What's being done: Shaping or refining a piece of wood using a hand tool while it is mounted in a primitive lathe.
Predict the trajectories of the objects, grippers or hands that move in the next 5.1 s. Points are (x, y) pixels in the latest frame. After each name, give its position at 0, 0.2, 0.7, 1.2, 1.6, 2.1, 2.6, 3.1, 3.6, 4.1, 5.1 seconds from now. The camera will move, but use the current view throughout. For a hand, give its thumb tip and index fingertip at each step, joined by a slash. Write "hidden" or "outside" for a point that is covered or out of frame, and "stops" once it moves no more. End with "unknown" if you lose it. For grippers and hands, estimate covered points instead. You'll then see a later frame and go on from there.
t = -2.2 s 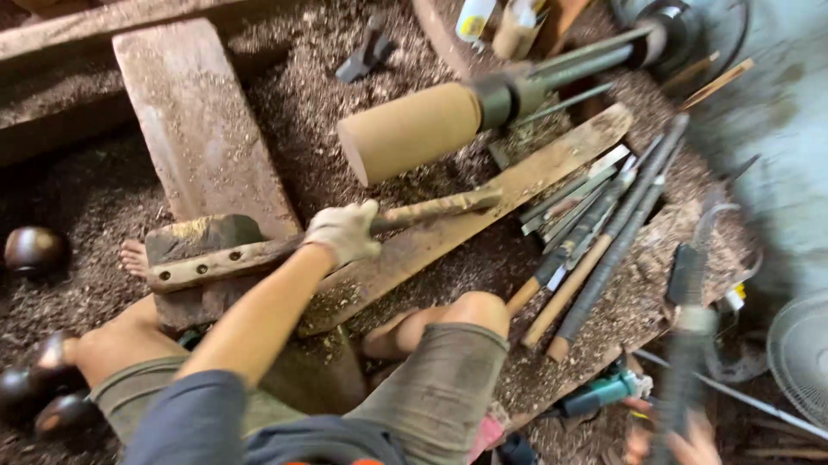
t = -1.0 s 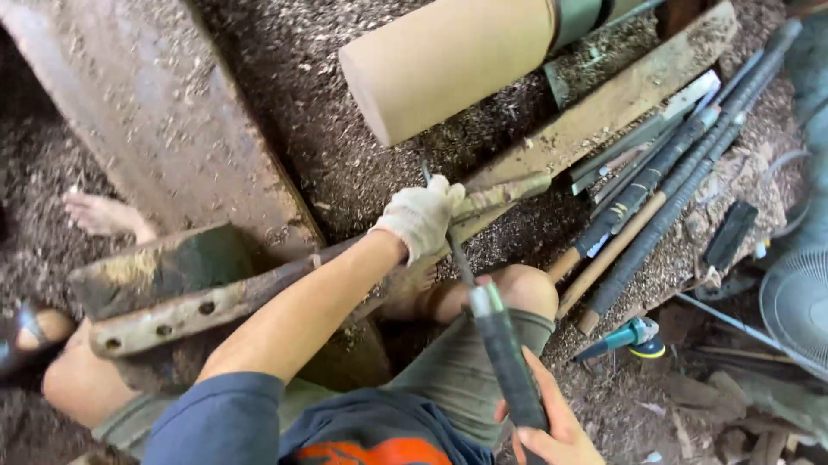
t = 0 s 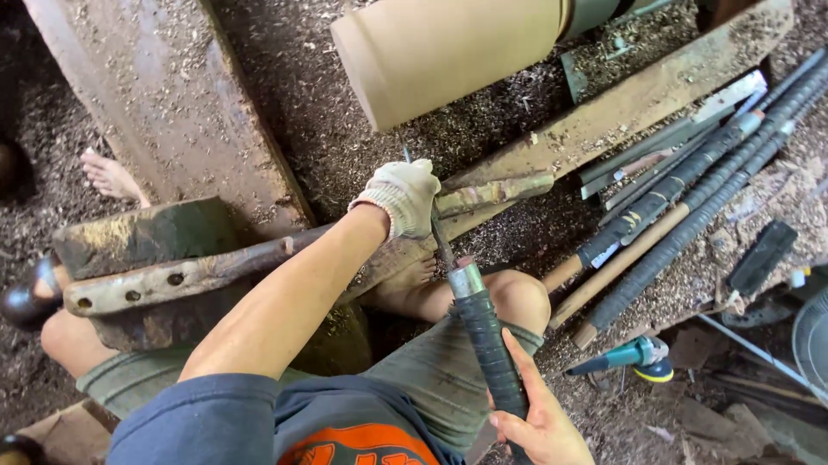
turning chisel with black wrapped handle: (471, 294) (482, 290) (495, 287) (463, 296) (443, 304) (457, 298) (484, 287) (499, 280) (485, 293) (453, 302) (488, 291)
right hand: (492, 424)/(505, 334) (513, 419)/(518, 328) (538, 409)/(533, 317) (471, 427)/(488, 343) (431, 431)/(462, 354) (460, 429)/(479, 348) (518, 411)/(517, 334) (547, 397)/(536, 318) (510, 420)/(515, 341) (446, 427)/(473, 351) (520, 417)/(518, 335)

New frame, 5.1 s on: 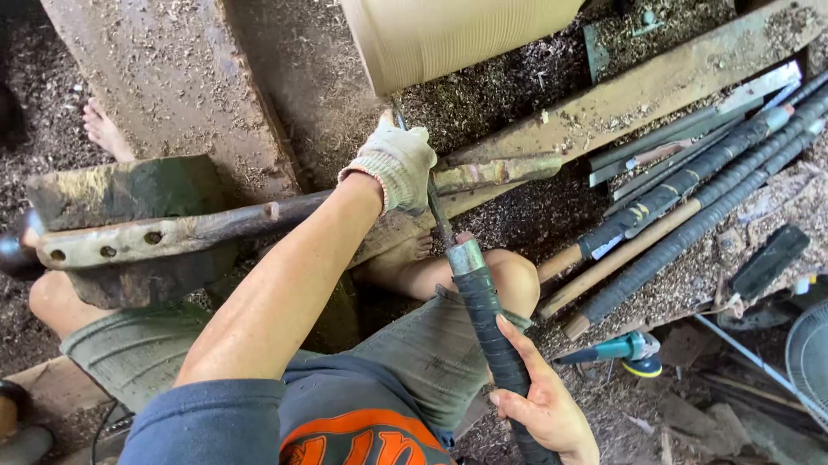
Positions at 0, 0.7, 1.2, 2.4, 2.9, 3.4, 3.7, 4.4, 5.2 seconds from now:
turning chisel with black wrapped handle: (471, 274) (508, 275) (520, 303) (501, 268) (524, 262) (533, 260) (515, 269) (484, 281) (539, 266)
left hand: (413, 196)/(414, 176) (427, 139)/(421, 67) (413, 68)/outside (455, 185)/(456, 169) (461, 185)/(459, 170) (459, 188)/(456, 177) (455, 188)/(452, 175) (449, 194)/(451, 173) (468, 193)/(462, 182)
right hand: (493, 402)/(498, 320) (557, 382)/(549, 312) (533, 414)/(538, 351) (507, 385)/(526, 306) (549, 378)/(555, 295) (571, 376)/(565, 289) (535, 387)/(545, 304) (475, 397)/(508, 320) (579, 383)/(576, 298)

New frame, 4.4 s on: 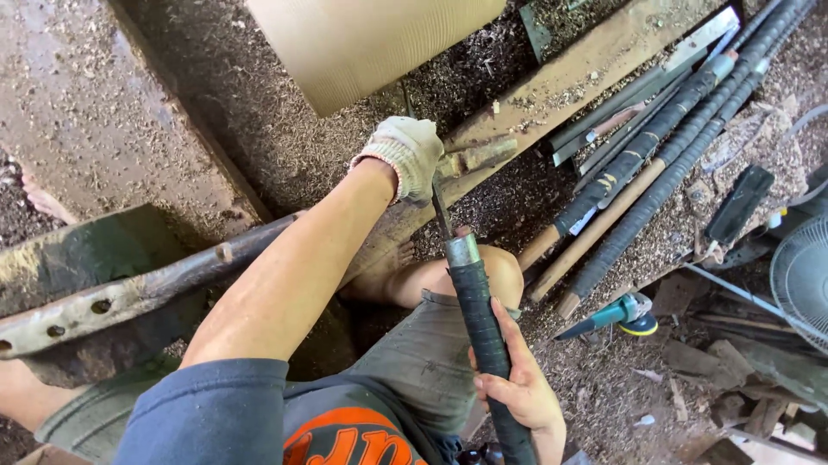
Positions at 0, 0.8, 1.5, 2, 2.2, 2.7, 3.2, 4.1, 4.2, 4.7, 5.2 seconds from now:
turning chisel with black wrapped handle: (467, 269) (516, 243) (507, 255) (473, 268) (468, 271) (503, 254) (535, 234) (534, 254) (538, 251) (523, 259) (492, 275)
left hand: (416, 191)/(413, 170) (434, 186)/(426, 176) (428, 191)/(424, 177) (415, 198)/(416, 173) (413, 201)/(415, 176) (432, 192)/(426, 174) (449, 188)/(439, 173) (462, 162)/(470, 137) (462, 159)/(466, 138) (457, 171)/(465, 142) (457, 169)/(471, 139)
right hand: (482, 384)/(497, 301) (575, 346)/(556, 266) (553, 364)/(546, 278) (489, 384)/(504, 303) (480, 388)/(500, 307) (545, 366)/(541, 285) (602, 329)/(575, 249) (594, 361)/(568, 273) (599, 357)/(569, 272) (571, 371)/(553, 295) (510, 393)/(514, 317)

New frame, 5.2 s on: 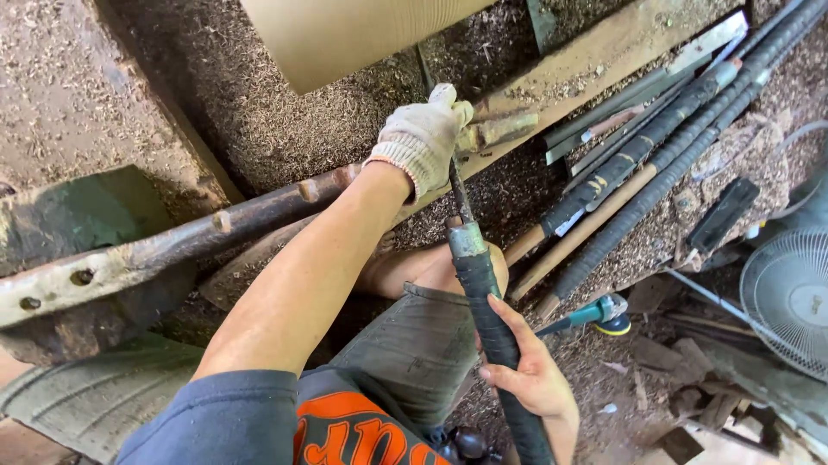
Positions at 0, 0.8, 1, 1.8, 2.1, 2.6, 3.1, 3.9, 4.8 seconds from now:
turning chisel with black wrapped handle: (471, 257) (511, 239) (516, 234) (465, 258) (480, 254) (533, 230) (514, 238) (479, 251) (519, 235)
left hand: (443, 146)/(459, 115) (441, 145)/(445, 127) (442, 144)/(442, 128) (433, 154)/(445, 128) (439, 150)/(448, 128) (456, 146)/(451, 131) (456, 157)/(460, 132) (458, 140)/(458, 118) (458, 141)/(464, 123)
right hand: (481, 376)/(490, 301) (555, 351)/(542, 277) (564, 346)/(548, 273) (471, 376)/(483, 303) (500, 371)/(504, 297) (590, 334)/(567, 262) (556, 351)/(542, 279) (492, 367)/(494, 296) (560, 353)/(543, 282)

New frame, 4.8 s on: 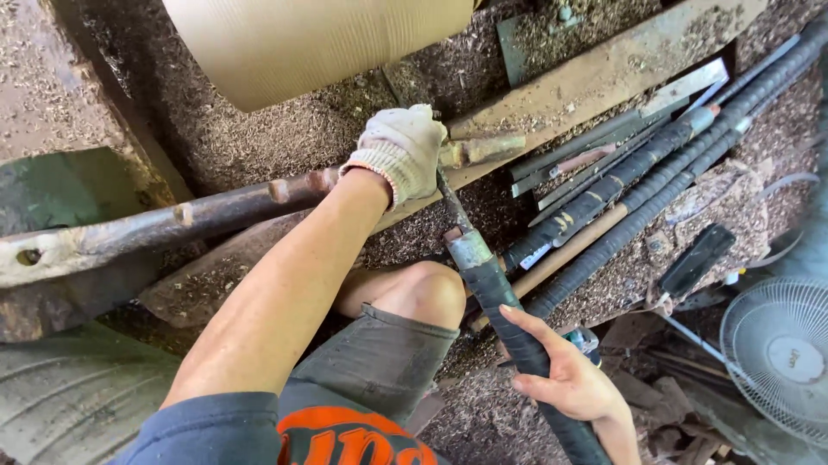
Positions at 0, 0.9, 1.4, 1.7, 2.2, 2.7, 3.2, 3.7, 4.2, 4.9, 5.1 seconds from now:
turning chisel with black wrapped handle: (479, 266) (440, 279) (494, 266) (520, 259) (480, 279) (447, 286) (502, 267) (542, 253) (516, 260) (512, 254) (520, 254)
left hand: (420, 169)/(428, 150) (412, 174)/(429, 148) (432, 167)/(436, 149) (439, 176)/(433, 154) (429, 180)/(436, 156) (422, 183)/(439, 155) (463, 170)/(484, 138) (479, 165)/(481, 147) (474, 164)/(484, 139) (495, 149)/(503, 123) (490, 151)/(506, 128)
right hand: (516, 390)/(504, 315) (439, 402)/(452, 331) (537, 384)/(524, 310) (580, 373)/(554, 300) (507, 406)/(504, 331) (445, 411)/(457, 342) (516, 388)/(511, 318) (587, 371)/(569, 305) (539, 379)/(528, 313) (514, 373)/(515, 307) (533, 372)/(527, 304)

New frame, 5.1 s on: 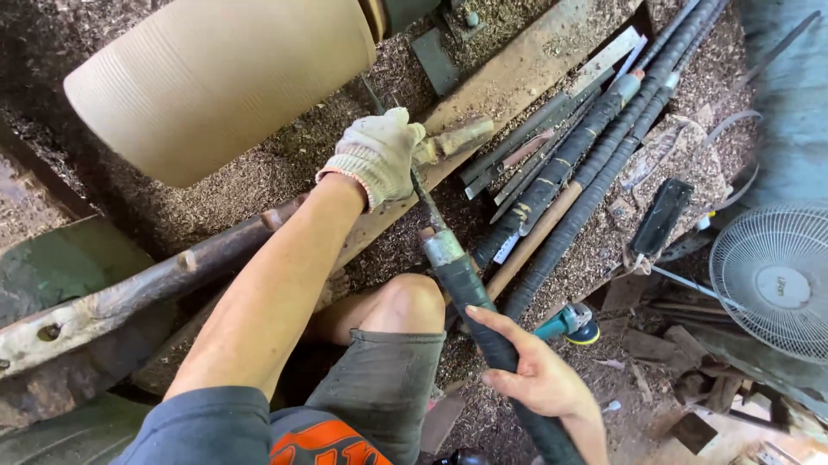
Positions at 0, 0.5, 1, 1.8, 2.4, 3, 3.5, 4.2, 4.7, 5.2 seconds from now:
turning chisel with black wrapped handle: (452, 265) (439, 264) (437, 324) (437, 334) (394, 381) (315, 378) (312, 345) (326, 339) (319, 339) (314, 341)
long wooden tool rest bar with holes: (234, 240) (234, 240) (234, 240) (219, 241) (167, 303) (107, 305) stops
left hand: (397, 170)/(411, 143) (393, 170)/(408, 135) (331, 148)/(305, 76) (236, 251)/(193, 181) (151, 315)/(165, 279) (255, 241)/(296, 202) (265, 254)/(281, 224) (251, 259)/(265, 236) (246, 262)/(252, 242) (254, 257)/(271, 229)
right hand: (489, 379)/(473, 311) (463, 381)/(454, 315) (450, 444)/(467, 355) (462, 434)/(459, 376) outside/(423, 434) outside/(356, 419) outside/(342, 391) outside/(361, 384) outside/(351, 387) outside/(340, 393)

